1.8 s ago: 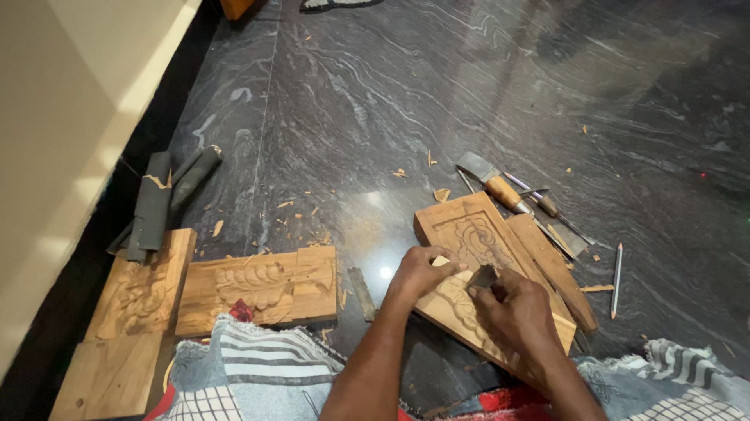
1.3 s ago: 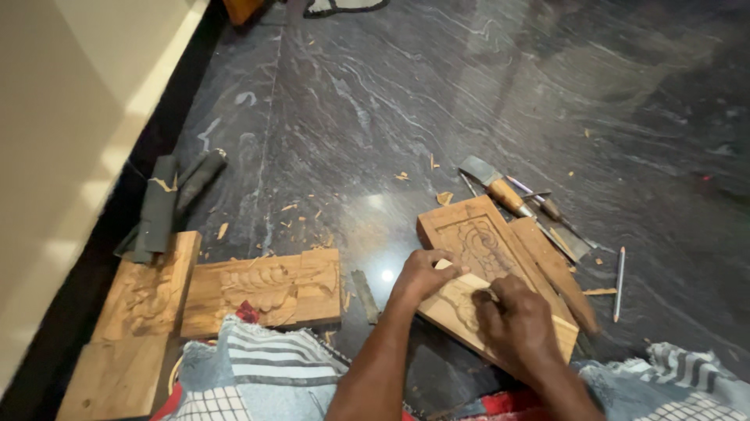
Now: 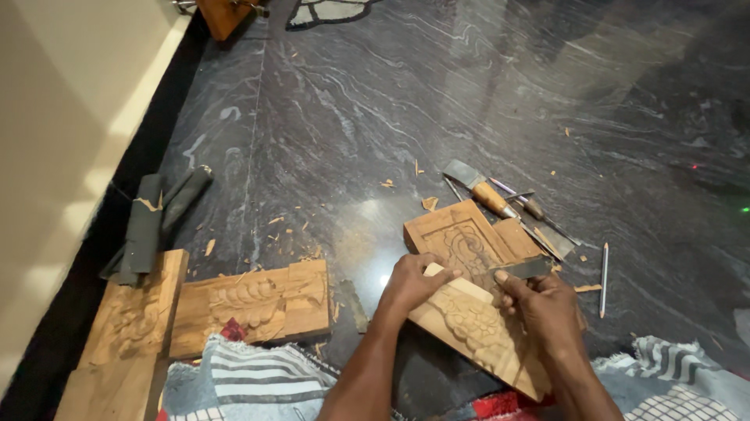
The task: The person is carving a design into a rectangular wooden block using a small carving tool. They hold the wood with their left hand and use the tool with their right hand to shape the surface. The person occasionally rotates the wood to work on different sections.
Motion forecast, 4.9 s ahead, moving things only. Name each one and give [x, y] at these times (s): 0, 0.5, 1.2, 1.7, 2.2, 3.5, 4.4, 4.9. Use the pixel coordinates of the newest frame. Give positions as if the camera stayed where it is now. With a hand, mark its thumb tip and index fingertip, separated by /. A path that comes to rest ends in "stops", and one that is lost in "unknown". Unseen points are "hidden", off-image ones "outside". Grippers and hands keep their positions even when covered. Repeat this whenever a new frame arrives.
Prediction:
light carved wooden block: [484, 329] [489, 335] [487, 327] [493, 304] [491, 303] [497, 300] stops
dark folded sandpaper piece: [523, 270] [527, 268] [490, 286] [500, 286] [486, 293] [483, 292] stops
left hand: [458, 275]/[444, 267] [472, 264]/[455, 262] [457, 269]/[436, 268] stops
right hand: [502, 280]/[507, 291] [510, 278]/[508, 285] [475, 298]/[482, 306] [483, 288]/[483, 290] [470, 294]/[477, 291] stops

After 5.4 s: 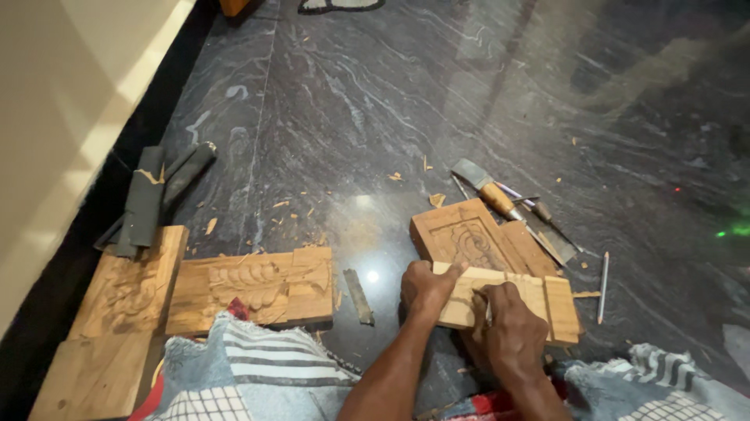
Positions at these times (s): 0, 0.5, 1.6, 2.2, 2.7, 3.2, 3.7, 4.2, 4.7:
light carved wooden block: [503, 302] [503, 301] [505, 298] [503, 296] [501, 288] stops
dark folded sandpaper piece: [484, 301] [489, 294] [492, 290] [496, 288] [491, 297] [500, 298] [505, 292] [509, 296] [534, 291]
left hand: [465, 266]/[444, 276] [465, 266]/[444, 273] [464, 264]/[443, 274] [459, 264]/[439, 274] [462, 283]/[449, 285] [471, 292]/[460, 295] [474, 292]/[463, 295] [473, 293]/[461, 297] [475, 295]/[460, 304]
right hand: [479, 297]/[484, 292] [483, 292]/[493, 293] [485, 289]/[493, 290] [489, 286]/[495, 285] [485, 292]/[492, 292] [491, 292]/[498, 289] [496, 293]/[509, 294] [498, 291]/[509, 297] [517, 283]/[519, 286]

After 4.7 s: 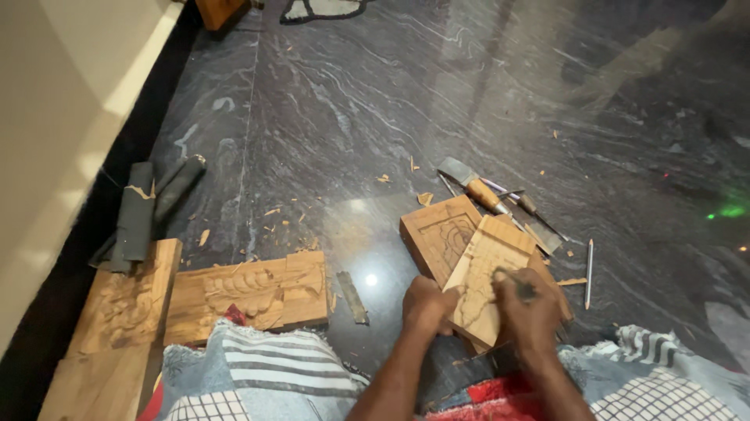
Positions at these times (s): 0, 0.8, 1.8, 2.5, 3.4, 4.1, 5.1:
dark folded sandpaper piece: [518, 284] [505, 293] [499, 299] [501, 293] [518, 283] [504, 297] [536, 284]
right hand: [501, 278]/[504, 281] [490, 290]/[495, 281] [484, 291]/[490, 289] [487, 288]/[496, 287] [497, 290]/[508, 281] [487, 293]/[496, 290] [506, 288]/[518, 287]

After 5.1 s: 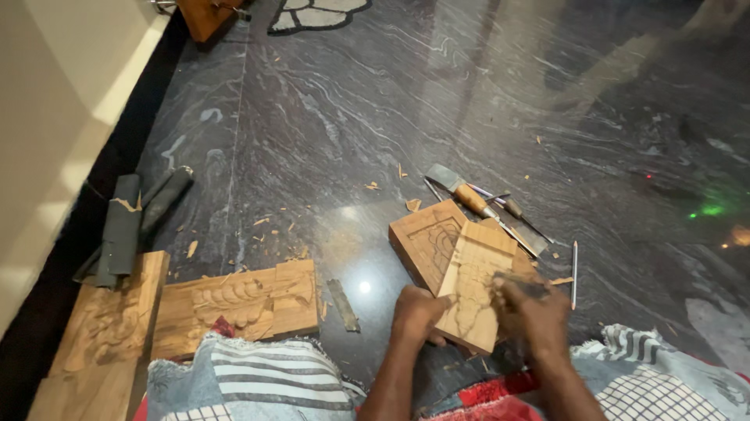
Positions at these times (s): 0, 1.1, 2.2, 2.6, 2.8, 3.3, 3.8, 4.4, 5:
dark folded sandpaper piece: [524, 285] [478, 281] [472, 280] [492, 267] [485, 274] [479, 281] [471, 280] [464, 282] [477, 273]
left hand: [453, 297]/[445, 306] [439, 282]/[432, 295] [440, 284]/[432, 299] [442, 281]/[434, 296] [431, 271]/[419, 287] [438, 270]/[426, 281] stops
right hand: [494, 290]/[506, 288] [467, 284]/[475, 278] [461, 286]/[477, 282] [467, 280]/[475, 295] [465, 285]/[471, 287] [461, 291]/[474, 292] [464, 292]/[474, 289] [465, 289]/[463, 280] [465, 284]/[471, 285]

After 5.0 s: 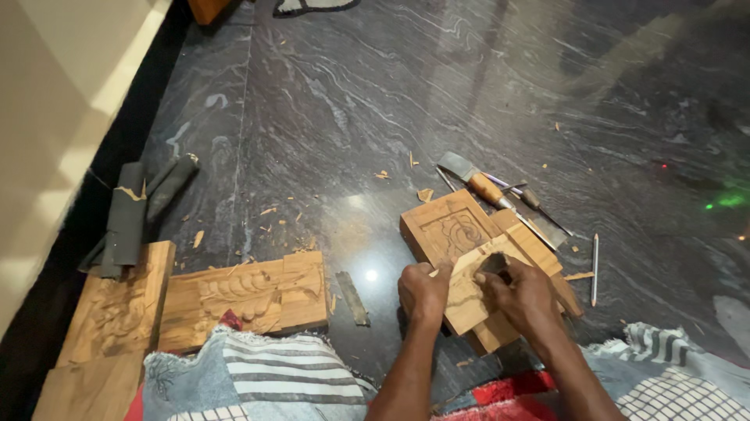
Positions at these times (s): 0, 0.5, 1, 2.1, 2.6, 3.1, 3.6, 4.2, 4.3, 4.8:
dark folded sandpaper piece: [492, 265] [478, 269] [521, 266] [530, 271] [486, 271] [507, 270] [491, 271] [483, 274] [477, 274] [478, 284]
right hand: [479, 277]/[486, 278] [478, 279]/[485, 272] [497, 279]/[496, 286] [506, 282]/[511, 288] [475, 278]/[490, 273] [489, 284]/[499, 295] [478, 290]/[491, 279] [481, 276]/[487, 269] [480, 279]/[489, 274] [488, 268]/[486, 274]

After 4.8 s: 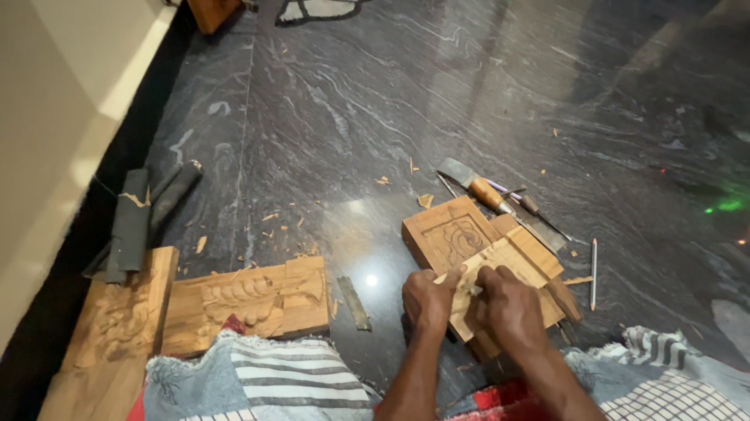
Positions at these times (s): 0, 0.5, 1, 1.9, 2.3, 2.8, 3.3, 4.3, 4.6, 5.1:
light carved wooden block: [496, 282] [493, 280] [497, 279] [495, 277] [551, 280] [597, 267] [551, 278] [475, 296] stops
dark folded sandpaper piece: [478, 288] [540, 264] [489, 271] [520, 259] [683, 236] outside [679, 247] [508, 276] [487, 272] [485, 268]
left hand: [464, 270]/[443, 284] [464, 268]/[443, 281] [466, 268]/[442, 287] [462, 266]/[441, 282] [513, 253]/[494, 259] [541, 225]/[524, 245] [501, 225]/[498, 222] [444, 256]/[440, 260] [444, 253]/[436, 250] [450, 255]/[432, 254]
right hand: [487, 272]/[485, 278] [514, 271]/[515, 276] [481, 286]/[493, 282] [500, 266]/[503, 275] [642, 237]/[638, 241] outside/[739, 234] [646, 249]/[636, 269] [485, 292]/[481, 295] [468, 287]/[474, 298] [469, 287]/[471, 284]

